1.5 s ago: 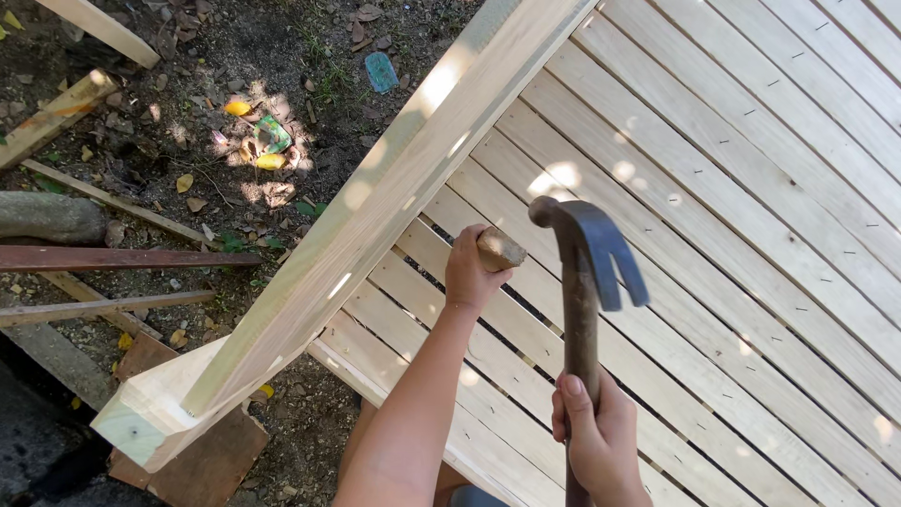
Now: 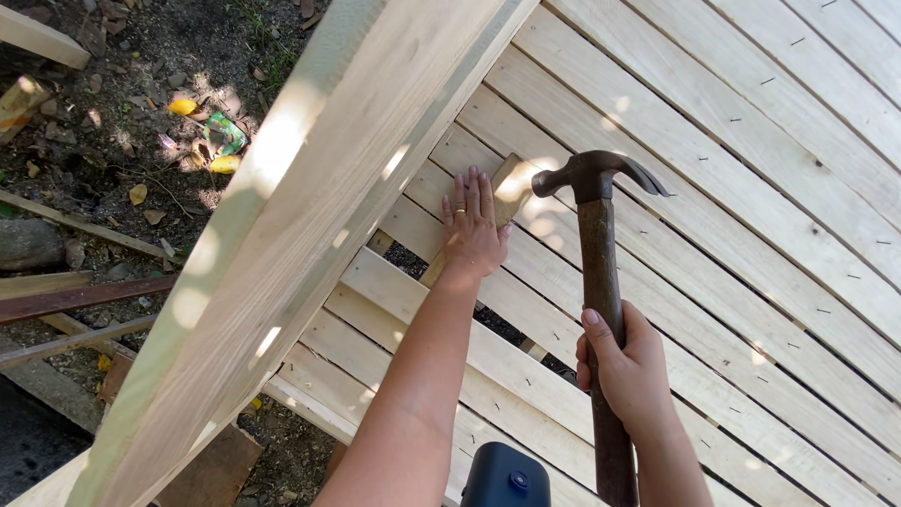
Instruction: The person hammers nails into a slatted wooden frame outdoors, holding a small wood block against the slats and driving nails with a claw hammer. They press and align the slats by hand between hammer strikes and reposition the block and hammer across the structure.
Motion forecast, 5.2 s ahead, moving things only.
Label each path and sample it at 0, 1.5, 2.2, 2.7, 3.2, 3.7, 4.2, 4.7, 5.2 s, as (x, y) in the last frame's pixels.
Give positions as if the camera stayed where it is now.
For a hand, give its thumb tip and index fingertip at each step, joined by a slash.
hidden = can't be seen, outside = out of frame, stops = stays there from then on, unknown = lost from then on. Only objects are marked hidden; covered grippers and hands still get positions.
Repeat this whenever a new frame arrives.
claw hammer with wooden handle: (602, 303) (633, 275) stops
long pale wooden slat: (676, 475) (607, 432) (595, 402) (605, 411) (609, 423) (627, 452) stops
left hand: (510, 226)/(480, 170) (379, 309)/(367, 293) (461, 302)/(471, 271) (463, 292)/(485, 260) (459, 294)/(481, 262) (450, 302)/(468, 267) (441, 307)/(459, 272) stops
right hand: (588, 311)/(586, 325) (416, 324)/(451, 285) (435, 315)/(486, 281) (435, 318)/(481, 276) (423, 323)/(475, 275) (419, 330)/(469, 280) (411, 335)/(461, 288) (405, 337)/(456, 288) (414, 333)/(463, 285)

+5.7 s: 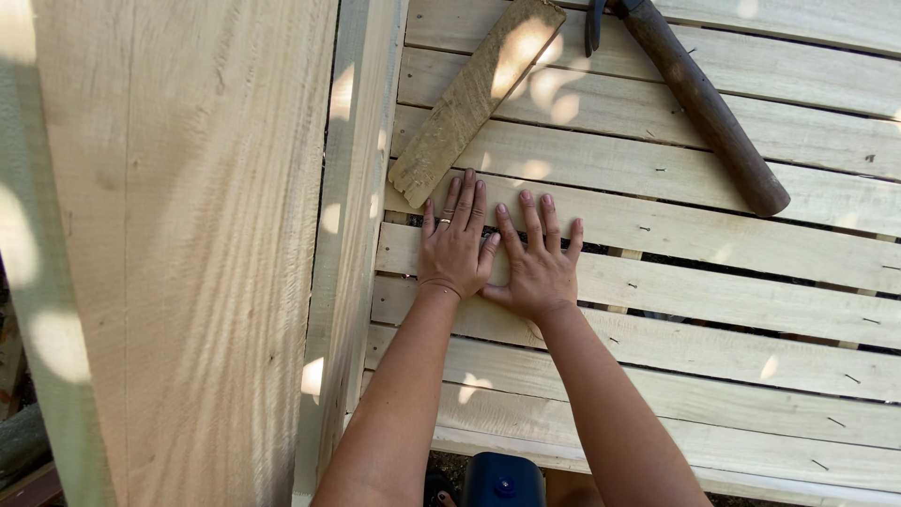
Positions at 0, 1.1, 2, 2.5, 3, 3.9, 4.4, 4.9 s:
claw hammer with wooden handle: (687, 87) (691, 78) (452, 278) (462, 279) (458, 270) (438, 312) (444, 319) (434, 325)
left hand: (496, 234)/(478, 180) (482, 226)/(480, 178) (494, 204)/(487, 154) (509, 211)/(493, 158) (505, 205)/(494, 151) (432, 298)/(427, 292) (424, 300)/(408, 282) (427, 304)/(420, 290)
right hand: (476, 284)/(500, 207) (683, 100)/(702, 73) (475, 297)/(500, 285) (471, 286)/(494, 272) (474, 281)/(498, 271) (446, 306)/(471, 296) (446, 302)/(471, 299) (433, 303)/(459, 302)

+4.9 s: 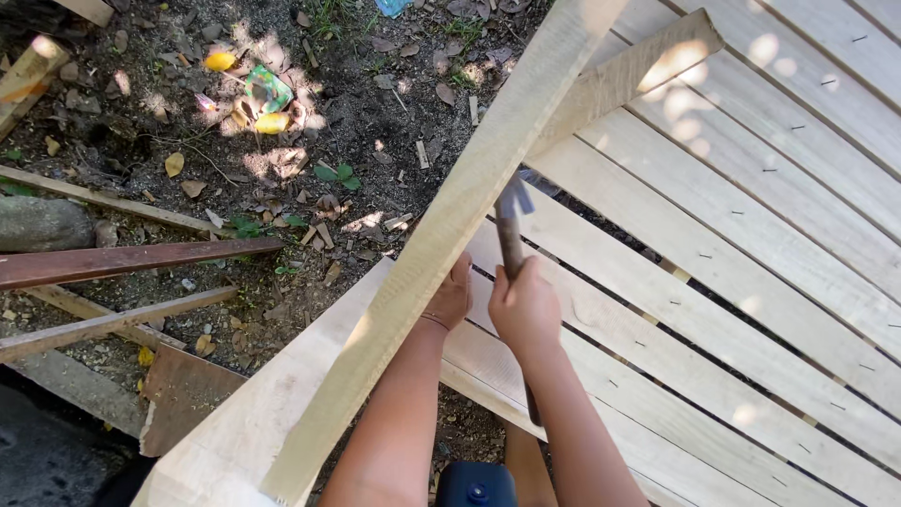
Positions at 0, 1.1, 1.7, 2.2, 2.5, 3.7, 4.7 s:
claw hammer with wooden handle: (515, 282) (646, 338) (731, 208) (727, 170) (744, 164) (815, 121) (720, 186)
wedge-shaped wood block: (617, 82) (617, 82) (617, 82) (622, 79) (637, 106) (751, 99) (617, 107)
left hand: (466, 272)/(466, 257) (483, 276)/(471, 224) (532, 228)/(530, 180) (529, 167)/(512, 103) (566, 208)/(535, 174) (541, 201)/(521, 160) (613, 153)/(574, 119)
right hand: (498, 267)/(520, 276) (623, 323)/(619, 342) (703, 218)/(731, 201) (689, 179)/(718, 156) (704, 167)/(733, 142) (695, 157)/(712, 140) (706, 205)/(712, 199)

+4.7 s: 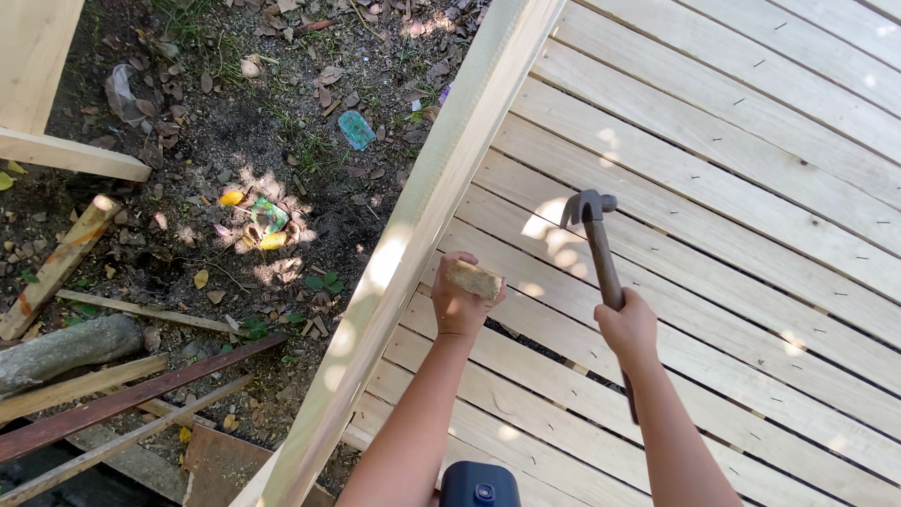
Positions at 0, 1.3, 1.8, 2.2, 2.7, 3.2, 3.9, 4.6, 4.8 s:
claw hammer with wooden handle: (611, 289) (621, 409) (571, 368) (572, 375) (636, 341) (633, 347) (638, 314) (605, 306) (619, 300)
wedge-shaped wood block: (472, 282) (493, 269) (492, 267) (492, 262) (513, 232) (523, 198) (523, 205) (510, 247) (521, 213)
left hand: (505, 283)/(471, 262) (519, 278)/(480, 247) (521, 271)/(484, 240) (520, 270)/(482, 241) (526, 251)/(491, 218) (540, 231)/(504, 188) (533, 240)/(500, 200) (523, 268)/(492, 230) (531, 254)/(499, 211)
right hand: (598, 307)/(606, 299) (584, 417)/(606, 397) (561, 378)/(591, 366) (565, 389)/(592, 386) (613, 367)/(627, 384) (612, 356)/(612, 369) (619, 300)/(614, 318) (601, 324)/(613, 321) (611, 313)/(616, 327)

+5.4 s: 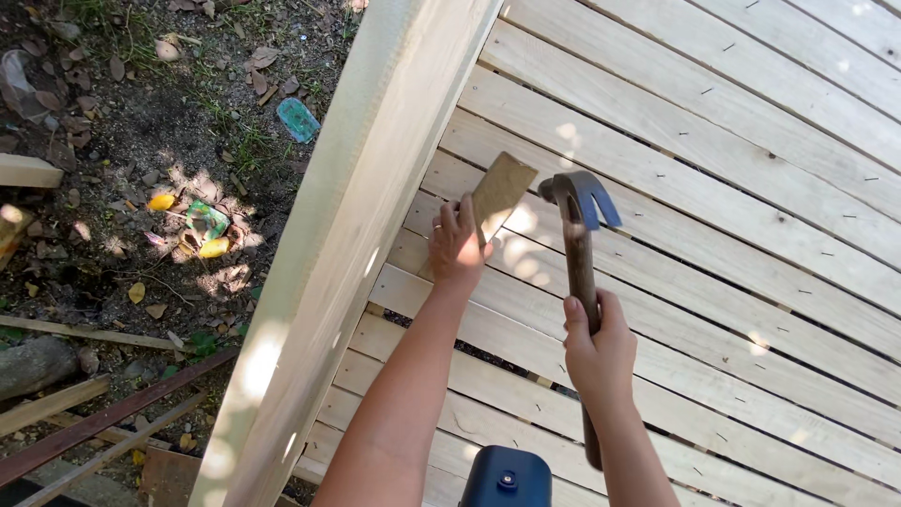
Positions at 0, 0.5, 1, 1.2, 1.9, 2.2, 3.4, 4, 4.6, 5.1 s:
claw hammer with wooden handle: (583, 296) (602, 269) (609, 266) stops
wedge-shaped wood block: (486, 208) (493, 185) stops
long pale wooden slat: (707, 444) (707, 444) (669, 414) (652, 416) (641, 425) (644, 428) (684, 461) (677, 451) (655, 430) (655, 422)
left hand: (492, 245)/(465, 191) (466, 263)/(471, 235) (442, 317)/(444, 286) (443, 317)/(444, 287) (446, 319)/(441, 288) (445, 316)/(442, 284) (436, 329)/(433, 299) (437, 326)/(434, 296) (444, 318)/(439, 287) (462, 317)/(458, 294)
right hand: (570, 302)/(579, 300) (591, 280)/(616, 255) (463, 333)/(487, 305) (460, 336)/(489, 307) (451, 335)/(484, 307) (450, 332)/(485, 303) (444, 345)/(479, 317) (445, 343)/(479, 314) (451, 335)/(483, 306) (462, 337)/(484, 306)

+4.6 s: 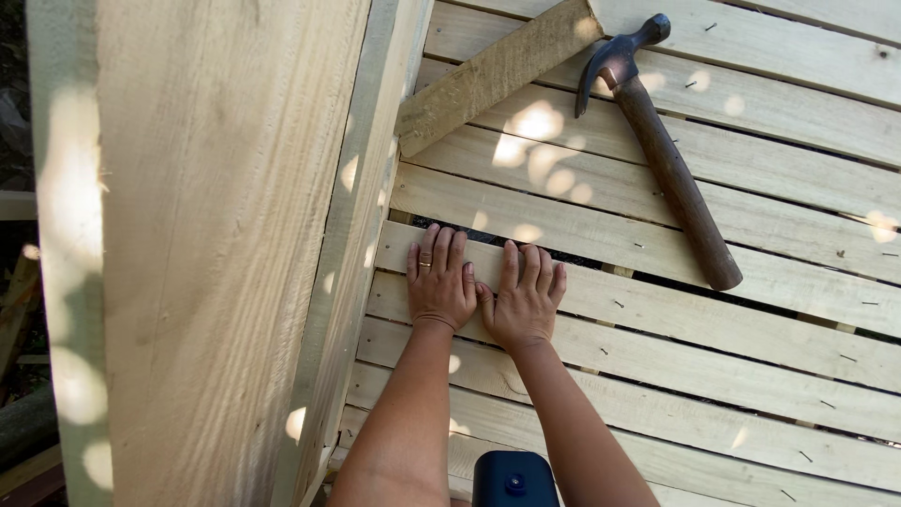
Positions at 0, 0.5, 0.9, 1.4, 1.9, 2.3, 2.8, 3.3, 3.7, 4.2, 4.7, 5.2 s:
claw hammer with wooden handle: (662, 155) (662, 155) (662, 155) (662, 155) (561, 258) (480, 324) (475, 307) (484, 304) (488, 302) (489, 302) (496, 306) (448, 318)
left hand: (470, 266)/(458, 231) (491, 261)/(482, 236) (488, 260)/(481, 235) (486, 261)/(479, 236) (488, 257)/(481, 232) (491, 253)/(485, 230) (494, 247)/(484, 223) (496, 248)/(487, 224) (497, 247)/(489, 225) (497, 245)/(490, 219) (502, 254)/(496, 231) (414, 324)/(401, 303)
right hand: (481, 283)/(513, 243) (495, 284)/(514, 242) (498, 280)/(516, 241) (644, 174)/(713, 146) (542, 289)/(548, 290) (468, 337)/(485, 326) (469, 324)/(493, 321) (477, 321)/(500, 323) (481, 317)/(504, 320) (488, 319)/(510, 320) (487, 316)/(497, 321) (435, 326)/(454, 316)

